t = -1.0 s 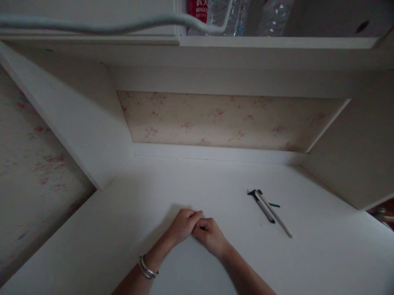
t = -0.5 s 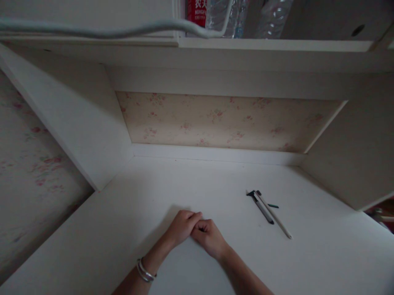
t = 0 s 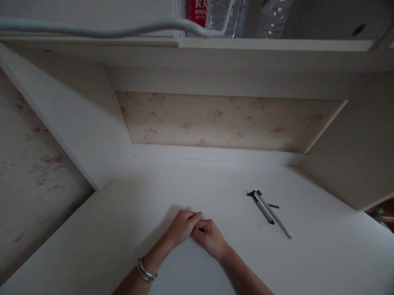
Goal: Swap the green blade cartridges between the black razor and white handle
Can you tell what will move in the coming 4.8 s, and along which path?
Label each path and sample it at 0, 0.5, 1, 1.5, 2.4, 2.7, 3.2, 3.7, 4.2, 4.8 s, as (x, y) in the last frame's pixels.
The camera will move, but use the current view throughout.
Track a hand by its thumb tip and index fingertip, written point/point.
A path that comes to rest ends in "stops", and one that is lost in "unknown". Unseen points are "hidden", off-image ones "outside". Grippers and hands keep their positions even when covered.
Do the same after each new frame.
black and grey razor handle: (262, 207) (262, 207) (262, 207) (262, 207) (262, 207) (262, 207) (262, 207) (262, 207) (260, 205) (195, 208)
green blade cartridge: (251, 193) (251, 193) (251, 193) (251, 193) (251, 193) (251, 193) (251, 193) (251, 193) (251, 194) (192, 191)
left hand: (202, 213)/(195, 227) (201, 212)/(195, 227) (202, 213)/(195, 228) (202, 213)/(195, 227) (202, 213)/(195, 228) (202, 212)/(195, 227) (202, 213)/(195, 228) (205, 216)/(195, 229) (204, 217)/(198, 231) (201, 208)/(203, 213)
right hand: (194, 232)/(200, 238) (193, 232)/(200, 238) (193, 231)/(200, 238) (192, 232)/(200, 239) (193, 232)/(200, 239) (193, 232)/(200, 239) (193, 232)/(201, 238) (213, 224)/(217, 236) (267, 212)/(266, 215) (201, 212)/(196, 216)

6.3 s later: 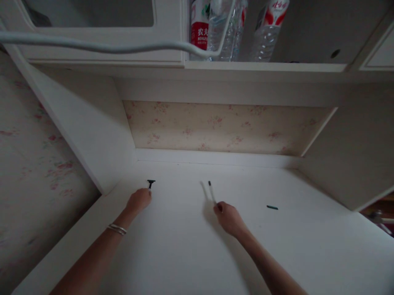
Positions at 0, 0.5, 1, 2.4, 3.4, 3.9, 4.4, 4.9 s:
white toothbrush-like handle: (214, 197) (160, 190) (155, 193) stops
green blade cartridge: (272, 207) (272, 207) (272, 207) hidden (167, 190) stops
left hand: (151, 192)/(149, 196) (150, 189)/(149, 193) (149, 189)/(149, 187) (196, 217)/(201, 218) (195, 222)/(200, 225) (197, 221)/(201, 225) (197, 221)/(200, 227) (197, 225)/(203, 229)
right hand: (217, 206)/(216, 211) (160, 198)/(162, 201) (181, 196)/(181, 199) (264, 203)/(270, 197) (166, 195)/(167, 182) (172, 191)/(169, 183) (176, 194)/(174, 192) (201, 226)/(195, 221)

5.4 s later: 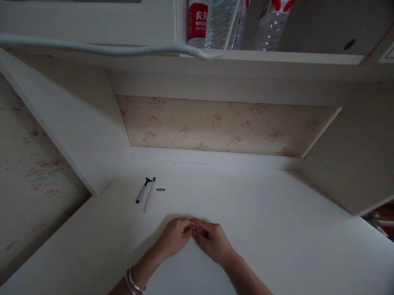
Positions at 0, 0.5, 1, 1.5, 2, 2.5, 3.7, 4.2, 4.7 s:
right hand: (196, 233)/(188, 226) (196, 234)/(189, 222) (196, 232)/(189, 222) (198, 228)/(194, 213) (197, 227)/(194, 213) (197, 229)/(193, 216) (195, 230)/(189, 221) (196, 230)/(189, 225) (196, 231)/(189, 224)

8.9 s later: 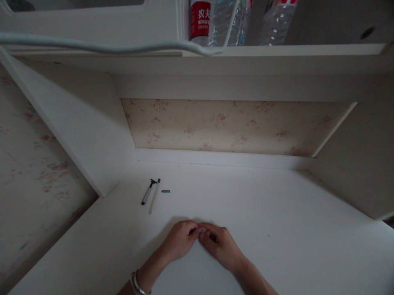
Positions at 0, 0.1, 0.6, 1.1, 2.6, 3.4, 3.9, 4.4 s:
black and grey razor handle: (148, 193) (148, 193) (148, 193) (148, 193) (158, 184) (220, 219) (222, 223) (223, 223)
green blade cartridge: (154, 180) (154, 180) (154, 180) (154, 180) (162, 172) (222, 203) (226, 206) (228, 206)
left hand: (201, 228)/(203, 236) (201, 228)/(203, 237) (201, 228)/(204, 236) (199, 226)/(201, 233) (157, 187)/(155, 190) (220, 226)/(218, 229) (224, 231)/(223, 236) (223, 234)/(223, 241)
right hand: (202, 234)/(195, 234) (202, 234)/(196, 233) (202, 235)/(197, 236) (202, 233)/(196, 229) (202, 233)/(196, 227) (220, 214)/(215, 209) (221, 216)/(219, 216) (220, 217)/(219, 217)

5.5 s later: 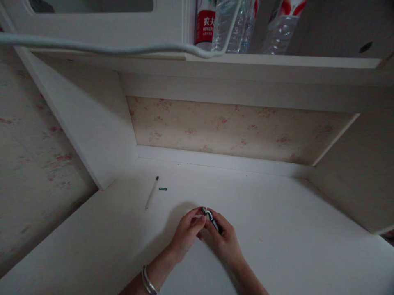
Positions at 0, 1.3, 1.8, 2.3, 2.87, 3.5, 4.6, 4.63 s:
black and grey razor handle: (213, 221) (213, 234) (214, 237) (215, 235) (215, 235) (220, 232) (218, 222) (218, 220)
green blade cartridge: (205, 211) (207, 216) (209, 220) (209, 221) (209, 221) (204, 213) stops
left hand: (206, 216)/(207, 209) (205, 219)/(211, 214) (206, 224)/(213, 218) (207, 226)/(215, 219) (208, 225)/(214, 217) (204, 218)/(207, 209) (207, 219)/(208, 209) (207, 219)/(208, 209)
right hand: (207, 221)/(204, 210) (212, 219)/(206, 239) (213, 221)/(212, 248) (214, 222)/(213, 248) (216, 220)/(214, 249) (217, 218)/(214, 237) (215, 214)/(212, 207) (214, 214)/(213, 206)

